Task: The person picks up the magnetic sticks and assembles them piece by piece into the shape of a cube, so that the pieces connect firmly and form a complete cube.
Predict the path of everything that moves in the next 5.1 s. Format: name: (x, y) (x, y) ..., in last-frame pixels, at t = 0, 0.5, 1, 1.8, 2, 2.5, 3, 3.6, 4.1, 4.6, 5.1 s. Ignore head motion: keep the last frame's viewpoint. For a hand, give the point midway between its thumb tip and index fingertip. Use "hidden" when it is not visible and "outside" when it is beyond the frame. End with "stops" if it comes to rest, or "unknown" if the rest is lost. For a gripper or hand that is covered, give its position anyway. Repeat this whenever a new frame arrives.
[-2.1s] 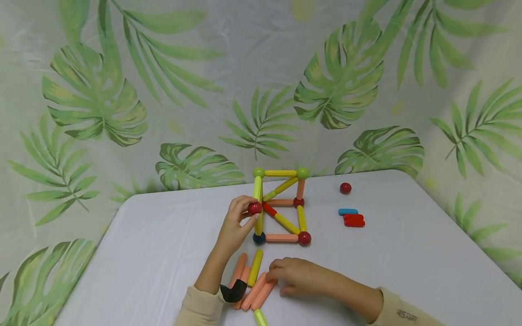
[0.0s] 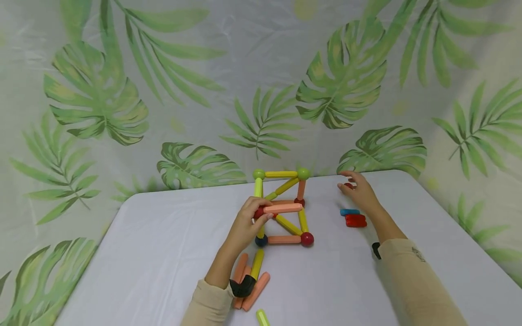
red magnetic ball: (347, 187) (346, 191) (336, 190) (310, 204) (310, 204) (310, 204) (310, 205) (309, 205) (310, 204) (309, 208) (310, 208)
long lime green magnetic stick: (263, 319) (263, 319) (263, 319) (263, 319) (263, 319) (263, 319) (265, 318) (299, 260) (310, 223) stops
right hand: (341, 179) (343, 190) (335, 187) (319, 209) (307, 240) (273, 310) (267, 324) (296, 244) (311, 216) (308, 217) (311, 209)

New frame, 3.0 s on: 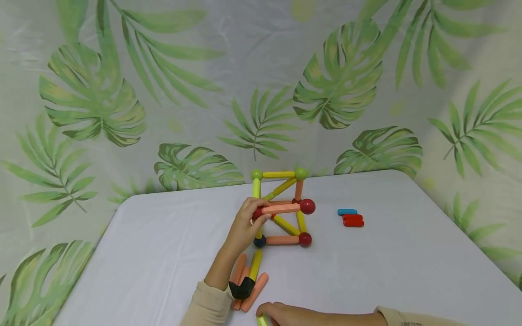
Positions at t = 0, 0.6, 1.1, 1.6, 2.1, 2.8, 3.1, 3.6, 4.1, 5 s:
long lime green magnetic stick: (262, 321) (296, 263) (308, 225) (306, 226) (305, 227) (308, 218) stops
long pink magnetic stick: (239, 269) (239, 269) (239, 269) (239, 269) (239, 269) (239, 269) (239, 269) (235, 274) (229, 264) (230, 235)
short red magnetic stick: (353, 224) (353, 224) (353, 224) (353, 224) (353, 224) (353, 224) (353, 224) (351, 223) (353, 225) (318, 228)
left hand: (273, 209) (273, 209) (273, 209) (273, 211) (263, 211) (266, 207) (248, 215) (247, 261) (241, 251) (234, 224)
right hand: outside (294, 246) (308, 218) (306, 219) (309, 211) (318, 202) (343, 205) (354, 225) (356, 228) (317, 229)

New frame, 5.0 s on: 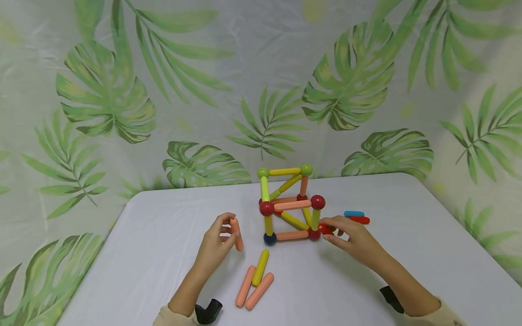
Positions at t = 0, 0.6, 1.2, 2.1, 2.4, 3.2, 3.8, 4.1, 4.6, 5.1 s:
long pink magnetic stick: (237, 234) (240, 231) (279, 233) (272, 228) (281, 232) (290, 232) (285, 231) (287, 230) (288, 221) (288, 220)
short red magnetic stick: (326, 229) (305, 230) (304, 230) (304, 230) (304, 229) (306, 231) (305, 232) (306, 231) (305, 228) (304, 226)
left hand: (240, 223) (242, 224) (271, 232) (287, 223) (293, 231) (297, 232) (280, 230) (279, 229) (278, 211) (277, 209)
right hand: (324, 230) (304, 233) (303, 231) (303, 232) (304, 231) (303, 232) (300, 233) (300, 232) (299, 227) (298, 226)

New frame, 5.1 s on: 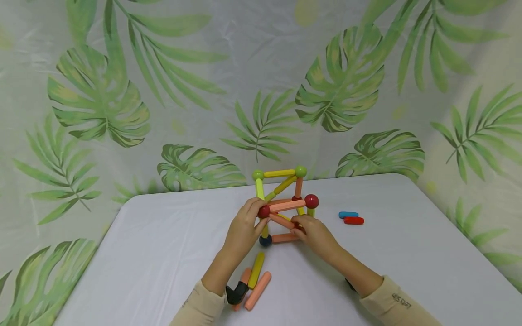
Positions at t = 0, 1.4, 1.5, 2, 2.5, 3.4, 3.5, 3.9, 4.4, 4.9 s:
long pink magnetic stick: (288, 206) (283, 206) (281, 206) (272, 205) (270, 202) (256, 188) stops
red magnetic ball: (312, 201) (308, 205) (306, 207) (294, 215) (295, 213) (268, 208) (263, 208) (252, 207) stops
long lime green magnetic stick: (311, 214) (307, 223) (304, 225) (294, 231) (294, 230) (269, 226) (264, 226) (256, 225) stops
long pink magnetic stick: (282, 221) (277, 218) (276, 217) (267, 214) (265, 214) (260, 216) (257, 215) hidden hidden hidden
short red magnetic stick: (299, 227) (296, 230) (294, 230) (284, 232) (286, 237) hidden hidden hidden hidden hidden
left hand: (272, 210) (266, 205) (264, 204) (257, 194) (298, 211) (275, 208) (270, 207) (261, 207) stops
right hand: (293, 227) (311, 208) (309, 210) (300, 217) (315, 181) (312, 192) (310, 195) (306, 204) (303, 212) (268, 287)

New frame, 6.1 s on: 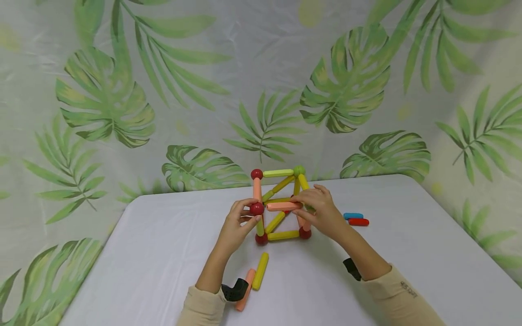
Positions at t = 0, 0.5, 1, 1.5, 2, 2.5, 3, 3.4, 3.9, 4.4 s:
long pink magnetic stick: (248, 287) (248, 287) (248, 287) (248, 287) (248, 287) (244, 282) (233, 263) (232, 257) (232, 259) (237, 257)
short red magnetic stick: (359, 222) (359, 222) (359, 222) (359, 222) (359, 222) (357, 223) (351, 220) (331, 229) (302, 237) (293, 232)
left hand: (263, 208) (263, 208) (264, 209) (259, 207) (250, 261) (249, 279) (240, 252) (235, 243) (237, 244) (241, 245)
right hand: (294, 207) (296, 208) (293, 209) (306, 206) (349, 213) (357, 224) (351, 222) (332, 227) (302, 237) (294, 234)

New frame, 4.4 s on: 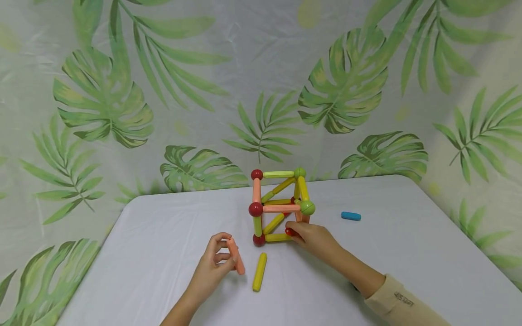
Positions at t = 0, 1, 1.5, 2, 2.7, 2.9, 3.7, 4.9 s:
long pink magnetic stick: (236, 255) (274, 232) (265, 231) (270, 237) (275, 231) (275, 230) (275, 222) (277, 221)
left hand: (239, 245) (269, 231) (273, 224) (278, 236) (280, 230) (276, 231) (266, 211) (260, 238)
right hand: (293, 234) (292, 233) (292, 233) (292, 233) (289, 234) (287, 234) (288, 229) (316, 225)

